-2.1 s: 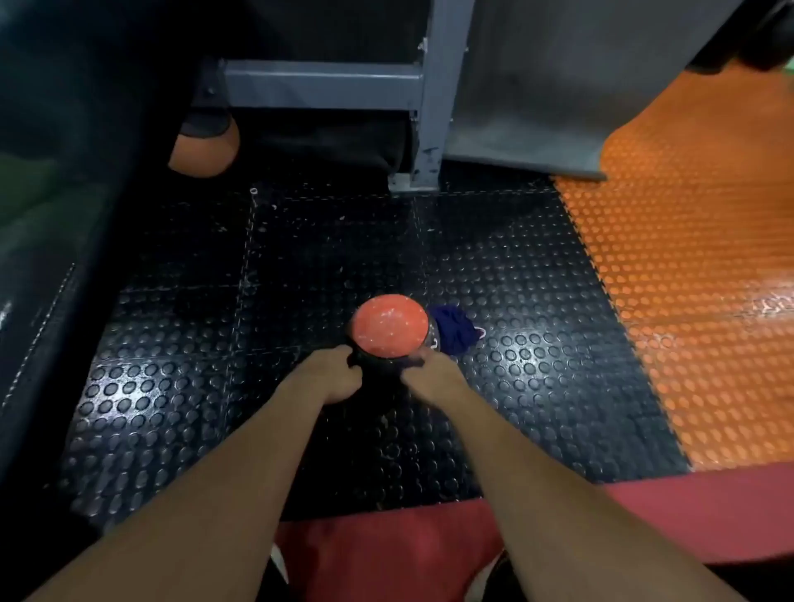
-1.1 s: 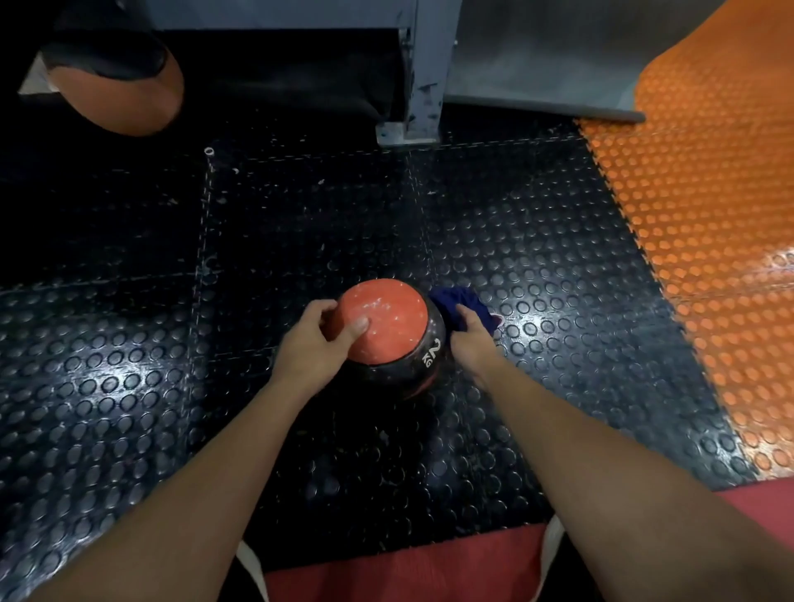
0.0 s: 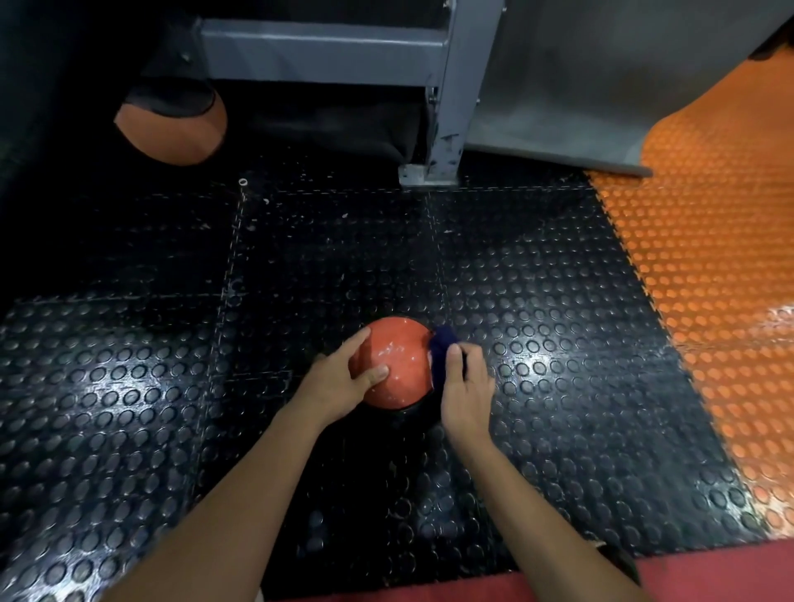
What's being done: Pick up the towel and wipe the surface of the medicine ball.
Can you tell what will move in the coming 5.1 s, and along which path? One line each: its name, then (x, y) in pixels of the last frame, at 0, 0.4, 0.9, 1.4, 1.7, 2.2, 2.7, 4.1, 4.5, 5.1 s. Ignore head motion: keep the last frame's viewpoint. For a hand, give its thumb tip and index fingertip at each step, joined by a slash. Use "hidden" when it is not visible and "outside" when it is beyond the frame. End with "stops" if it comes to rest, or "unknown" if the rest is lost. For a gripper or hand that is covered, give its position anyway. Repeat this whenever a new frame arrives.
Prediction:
orange and black 2 kg medicine ball: (396, 369) (403, 370) (394, 373) (410, 399) (413, 415) (416, 427) (400, 390) (413, 421) stops
small dark blue towel with patterned side: (442, 349) (466, 357) (444, 348) (445, 351) (439, 363) (390, 365) (344, 362) (398, 352) (382, 345) (393, 353)
left hand: (390, 367)/(368, 325) (384, 365)/(373, 323) (394, 339)/(360, 317) (418, 319)/(431, 306) (416, 351)/(411, 354) (380, 345)/(376, 365) (356, 338)/(366, 343) (390, 338)/(391, 350) (366, 339)/(372, 344) (384, 352)/(392, 365)
right hand: (457, 347)/(448, 350) (478, 347)/(465, 357) (446, 340)/(438, 341) (460, 341)/(442, 333) (487, 362)/(479, 348) (476, 407)/(435, 436) (456, 359)/(438, 375) (464, 398)/(464, 394) (464, 399)/(463, 391) (462, 377)/(459, 368)

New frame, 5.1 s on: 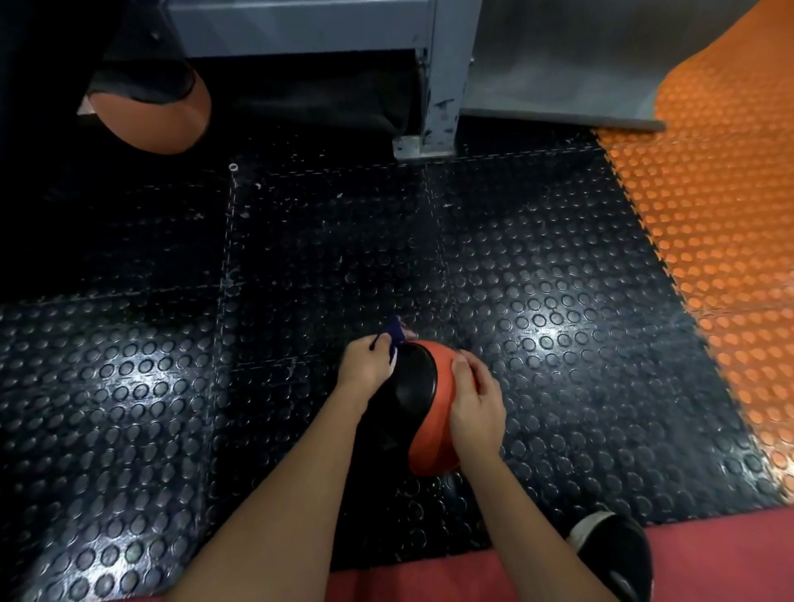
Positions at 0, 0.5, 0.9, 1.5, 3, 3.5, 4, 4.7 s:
orange and black 2 kg medicine ball: (418, 408) (437, 417) (442, 407) (430, 367) (418, 433) (420, 425) (414, 367) (413, 379)
small dark blue towel with patterned side: (393, 336) (426, 347) (375, 384) (413, 304) (400, 350) (369, 363) (362, 305) (404, 346)
left hand: (384, 336)/(393, 348) (420, 345)/(421, 343) (382, 396)/(395, 395) (403, 309)/(406, 304) (393, 358)/(399, 356) (366, 365)/(374, 370) (365, 314)/(371, 305) (403, 321)/(397, 313)
right hand: (463, 358)/(460, 348) (497, 382)/(482, 368) (504, 375)/(485, 367) (494, 352)/(488, 339) (468, 393)/(444, 398) (474, 371)/(448, 393) (480, 336)/(462, 342) (434, 306)/(433, 296)

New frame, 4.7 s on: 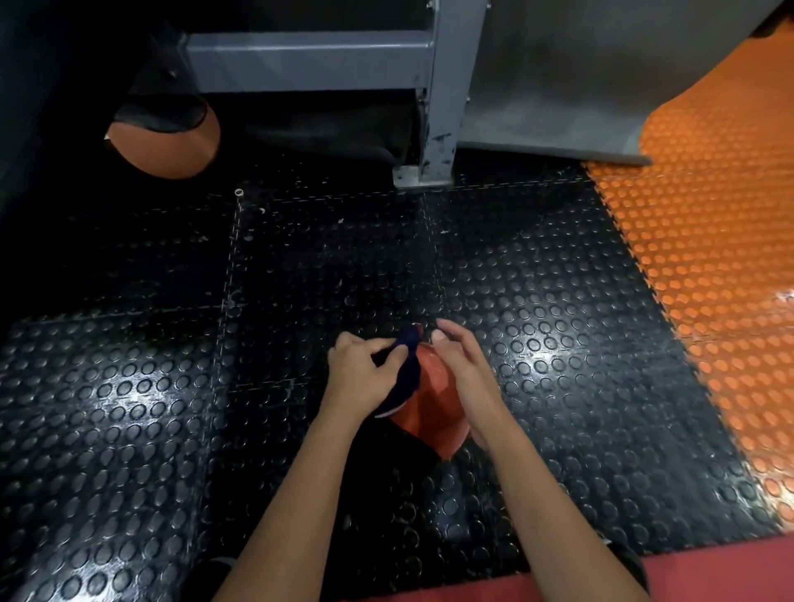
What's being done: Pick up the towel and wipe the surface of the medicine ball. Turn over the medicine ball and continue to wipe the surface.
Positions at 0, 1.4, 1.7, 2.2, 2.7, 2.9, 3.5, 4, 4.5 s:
orange and black 2 kg medicine ball: (411, 402) (411, 404) (411, 409) (378, 423) (367, 418) (365, 416) (367, 420) stops
small dark blue towel with patterned side: (402, 369) (439, 377) (468, 381) (429, 388) (439, 408) (434, 392) (431, 387) (436, 385) (422, 387)
left hand: (402, 345)/(395, 337) (351, 354)/(364, 371) (364, 346)/(366, 359) (330, 362)/(335, 369) (326, 351)/(336, 362) (334, 347)/(341, 358) (341, 353)/(349, 356) stops
right hand: (432, 331)/(430, 321) (414, 366)/(414, 349) (461, 360)/(445, 357) (421, 376)/(415, 373) (430, 401)/(420, 398) (431, 383)/(423, 379) (424, 375)/(416, 374) (426, 375)/(417, 374) (421, 373)/(410, 375)

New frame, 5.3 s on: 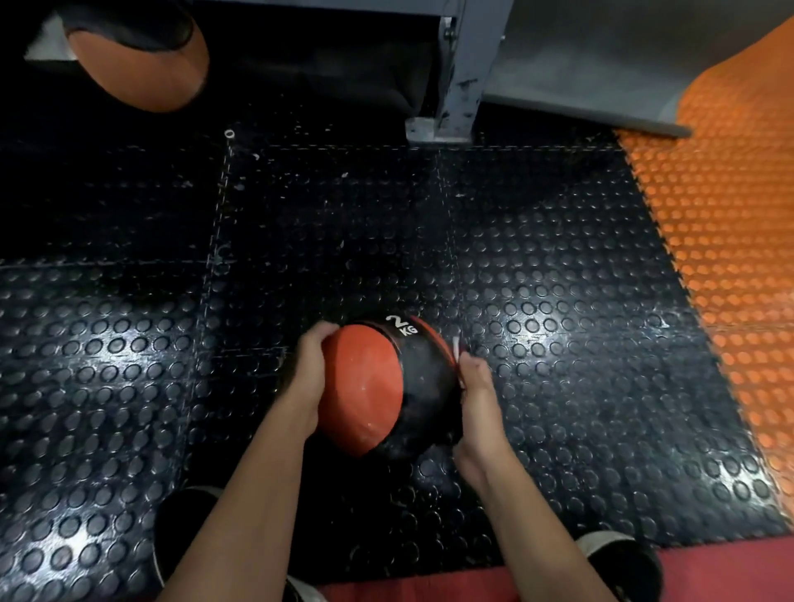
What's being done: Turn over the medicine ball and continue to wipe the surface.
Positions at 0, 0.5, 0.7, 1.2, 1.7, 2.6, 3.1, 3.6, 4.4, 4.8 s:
orange and black 2 kg medicine ball: (387, 386) (403, 383) (396, 385) (393, 384) (378, 372) (409, 364) (391, 370) (393, 368) (390, 371) (381, 373)
small dark blue towel with patterned side: (458, 356) (477, 338) (469, 358) (457, 331) (456, 360) (485, 345) (494, 397) (509, 352) (446, 328) (436, 342)
left hand: (335, 325)/(359, 350) (373, 317)/(369, 318) (364, 321)/(364, 321) (362, 324)/(360, 318) (337, 303)/(325, 325) (375, 292)/(385, 312) (349, 305)/(356, 314) (353, 304)/(356, 313) (350, 312)/(356, 314) (348, 314)/(352, 317)
right hand: (459, 353)/(444, 366) (470, 326)/(466, 319) (453, 344)/(448, 341) (451, 324)/(443, 321) (453, 345)/(443, 347) (488, 350)/(476, 351) (498, 340)/(486, 351) (516, 342)/(509, 337) (439, 316)/(429, 321) (440, 335)/(429, 332)

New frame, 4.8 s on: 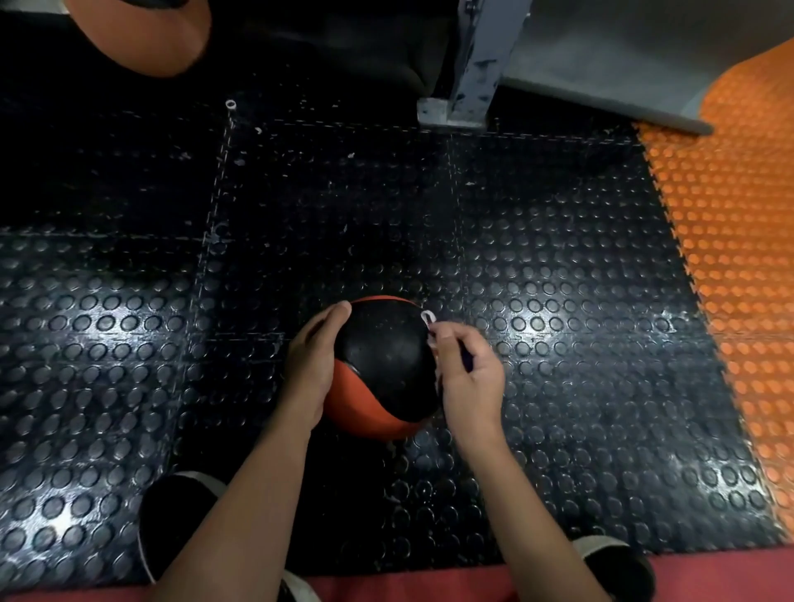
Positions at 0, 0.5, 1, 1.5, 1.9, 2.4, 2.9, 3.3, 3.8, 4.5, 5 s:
small dark blue towel with patterned side: (440, 338) (452, 337) (456, 339) (456, 331) (464, 341) (464, 345) (460, 350) (462, 347) (446, 330) (435, 327) (424, 325)
left hand: (349, 304)/(353, 306) (358, 299)/(363, 301) (364, 295)/(366, 295) (358, 299)/(361, 300) (351, 301)/(356, 303) (350, 303)/(356, 305) (348, 302)/(354, 303) (348, 303)/(352, 305) (354, 295)/(361, 300) (344, 298)/(349, 304) (350, 297)/(357, 305)
right hand: (445, 330)/(433, 327) (453, 320)/(444, 318) (459, 326)/(447, 322) (463, 320)/(443, 316) (462, 336)/(458, 327) (447, 331)/(444, 326) (440, 326)/(434, 322) (444, 331)/(442, 323) (424, 316)/(424, 323) (413, 319)/(411, 324) (402, 316)/(400, 319)

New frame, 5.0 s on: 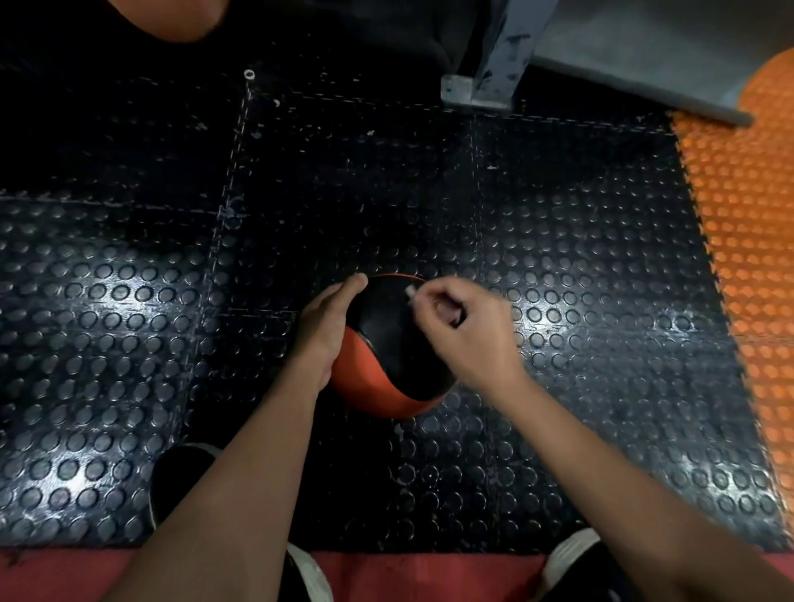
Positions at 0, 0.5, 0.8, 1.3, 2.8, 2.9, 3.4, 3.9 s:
orange and black 2 kg medicine ball: (392, 345) (394, 343) (396, 345) (399, 347) (380, 362) (381, 363) (426, 335) (405, 341)
small dark blue towel with patterned side: (442, 309) (432, 302) (453, 288) (445, 279) (470, 361) (448, 373) (497, 338) (456, 298)
left hand: (366, 277)/(372, 286) (370, 275)/(377, 283) (369, 275)/(377, 282) (364, 273)/(376, 279) (357, 269)/(354, 302) (359, 275)/(344, 304) (411, 248)/(411, 278) (376, 263)/(380, 272)
right hand: (420, 298)/(418, 302) (412, 290)/(410, 291) (428, 274)/(426, 284) (423, 268)/(418, 274) (484, 329)/(473, 306) (459, 335)/(441, 321) (522, 326)/(495, 305) (471, 314)/(446, 285)

